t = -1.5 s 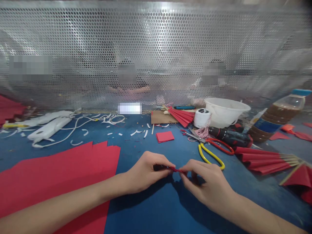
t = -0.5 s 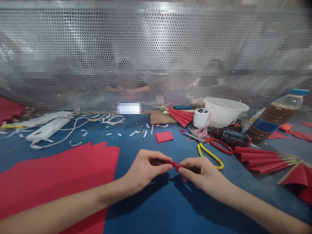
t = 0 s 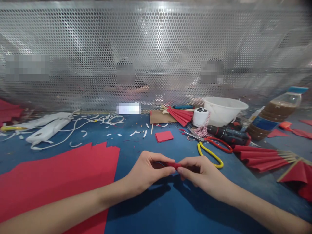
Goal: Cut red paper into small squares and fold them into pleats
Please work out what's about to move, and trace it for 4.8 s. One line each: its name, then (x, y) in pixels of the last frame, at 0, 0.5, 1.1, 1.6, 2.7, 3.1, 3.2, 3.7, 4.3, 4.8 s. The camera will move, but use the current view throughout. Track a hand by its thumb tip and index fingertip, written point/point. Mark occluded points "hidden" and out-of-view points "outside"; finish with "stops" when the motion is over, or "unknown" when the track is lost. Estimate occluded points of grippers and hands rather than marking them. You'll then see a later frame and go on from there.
small folded red paper triangle: (172, 165) (173, 162) (174, 163) (171, 157) (174, 162) (169, 156) (170, 157) (170, 159) (170, 162) (172, 168)
small folded red paper triangle: (177, 166) (178, 164) (178, 165) (177, 159) (179, 163) (180, 162) (180, 160) (183, 160) (182, 165) (184, 169)
left hand: (176, 169)/(177, 163) (174, 166)/(175, 160) (174, 167)/(175, 161) (172, 164)/(170, 157) (171, 167)/(176, 162) (170, 159)/(170, 154) (171, 161)/(172, 156) (171, 164)/(171, 156) (170, 165)/(171, 162) (174, 171)/(172, 168)
right hand: (177, 169)/(177, 176) (179, 166)/(179, 177) (177, 168)/(176, 179) (180, 163)/(178, 170) (178, 168)/(177, 172) (180, 161)/(177, 158) (180, 161)/(176, 158) (180, 164)/(178, 156) (180, 168)/(179, 168) (184, 172)/(179, 173)

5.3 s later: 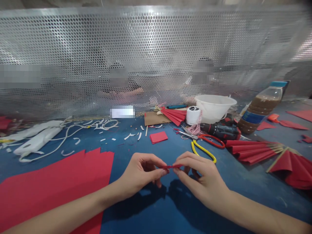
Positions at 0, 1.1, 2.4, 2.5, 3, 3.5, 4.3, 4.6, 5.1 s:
small folded red paper triangle: (167, 168) (168, 161) (168, 161) (168, 162) (168, 164) (168, 165) (172, 171) (173, 174) (169, 170)
small folded red paper triangle: (176, 166) (174, 163) (173, 163) (173, 165) (172, 166) (172, 167) (174, 171) (175, 173) (173, 169)
left hand: (169, 172)/(167, 170) (167, 165)/(168, 159) (168, 164)/(167, 159) (167, 164)/(167, 159) (168, 166)/(168, 161) (168, 166)/(170, 162) (163, 179)/(171, 178) (162, 181)/(171, 181) (165, 176)/(170, 168)
right hand: (176, 170)/(172, 172) (172, 165)/(175, 176) (172, 166)/(172, 166) (172, 168)/(173, 168) (172, 173)/(172, 172) (172, 171)/(172, 167) (170, 182)/(166, 164) (172, 182)/(167, 174) (171, 176)/(168, 167)

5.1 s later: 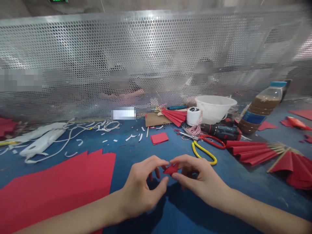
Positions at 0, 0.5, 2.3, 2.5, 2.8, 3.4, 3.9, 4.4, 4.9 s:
small folded red paper triangle: (169, 170) (171, 171) (171, 168) (168, 164) (156, 174) (154, 173) (161, 174) stops
small folded red paper triangle: (173, 169) (174, 172) (174, 169) (171, 166) (161, 175) hidden hidden hidden hidden
curved pleated red paper strip: hidden hidden hidden (217, 151) (168, 162) (167, 170) (169, 170) (170, 175) (171, 175)
left hand: (166, 176)/(170, 168) (165, 173)/(171, 171) (172, 171)/(176, 169) (170, 168)/(173, 165) (161, 175)/(164, 171) (163, 177)/(167, 175) (162, 174)/(161, 179) (163, 179)/(166, 180) (163, 179)/(168, 183)
right hand: (172, 176)/(169, 168) (172, 177)/(170, 175) unknown

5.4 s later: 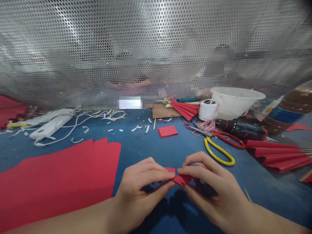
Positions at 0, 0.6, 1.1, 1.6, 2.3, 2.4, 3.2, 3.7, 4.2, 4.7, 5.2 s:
small folded red paper triangle: (171, 170) (173, 174) (170, 173) (169, 180) (169, 177) (169, 178) (170, 177) (176, 180) (173, 177) (166, 168) (173, 174)
small folded red paper triangle: hidden (175, 175) (173, 174) (172, 181) (172, 177) (172, 178) (172, 177) (179, 181) (176, 179) (167, 167) (175, 175)
curved pleated red paper strip: (182, 179) (183, 174) (187, 155) (184, 165) (182, 170) (182, 171) (186, 174) stops
left hand: (172, 183)/(179, 180) (168, 177)/(175, 173) (169, 175)/(173, 173) (169, 181)/(177, 178) (168, 179)/(174, 174) (168, 179)/(174, 173) (165, 183)/(179, 176) (168, 180)/(177, 178) (168, 178)/(176, 169) (165, 164)/(167, 160) (174, 177)/(174, 172)
right hand: (187, 185)/(179, 176) (186, 180)/(182, 182) (185, 157)/(185, 161) (189, 165)/(180, 165) (190, 166)/(179, 167) (190, 165)/(179, 167) (194, 173)/(178, 171) (186, 184)/(179, 177) (190, 181)/(180, 175) (189, 170)/(181, 173) (180, 176)/(179, 179)

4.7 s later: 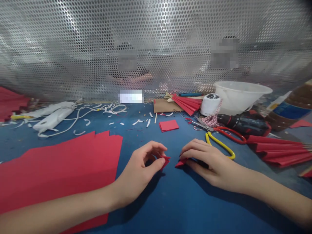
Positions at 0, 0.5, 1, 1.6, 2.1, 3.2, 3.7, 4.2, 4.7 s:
small folded red paper triangle: (165, 160) (173, 166) (177, 164) (175, 174) (170, 173) (178, 180) (178, 176) (170, 187) (174, 227)
small folded red paper triangle: (167, 159) (174, 166) (180, 161) (178, 168) (187, 143) (186, 149) stops
curved pleated red paper strip: (180, 163) (180, 163) (180, 163) (180, 163) (180, 163) (180, 163) (180, 163) (187, 165) (181, 170)
left hand: (165, 157)/(167, 153) (173, 168)/(174, 164) (173, 172)/(174, 173) (177, 184)/(175, 188) (169, 176)/(162, 191) (178, 192)/(174, 183) (171, 173)/(174, 184) (180, 190)/(166, 197) (184, 204)/(171, 205)
right hand: (188, 162)/(180, 165) (180, 168)/(179, 170) (186, 159)/(184, 167) (182, 167)/(184, 176) (190, 142)/(192, 152) (176, 185)/(173, 176) (186, 182)/(174, 165) (193, 168)/(186, 167) (185, 167)/(185, 174)

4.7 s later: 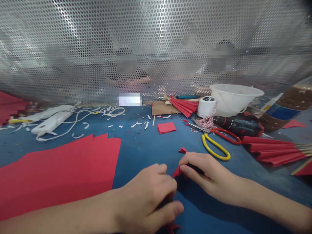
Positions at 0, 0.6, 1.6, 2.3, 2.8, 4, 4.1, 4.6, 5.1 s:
curved pleated red paper strip: (178, 171) (181, 176) (182, 174) (180, 165) (176, 169) (179, 182) (178, 181) (184, 176) (181, 177)
left hand: (181, 204)/(168, 206) (172, 180)/(170, 185) (174, 176)/(169, 185) (172, 166)/(168, 172) (175, 173)/(169, 186) (173, 198)/(174, 207) (175, 193)/(173, 203) (175, 181)/(172, 191) (175, 182)/(169, 196)
right hand: (181, 168)/(182, 175) (181, 181)/(180, 181) (178, 180)/(182, 183) (179, 173)/(176, 167) (180, 180)/(182, 182) (172, 186)/(188, 196) (175, 181)/(191, 195) (176, 186)/(184, 188) (179, 178)/(184, 187)

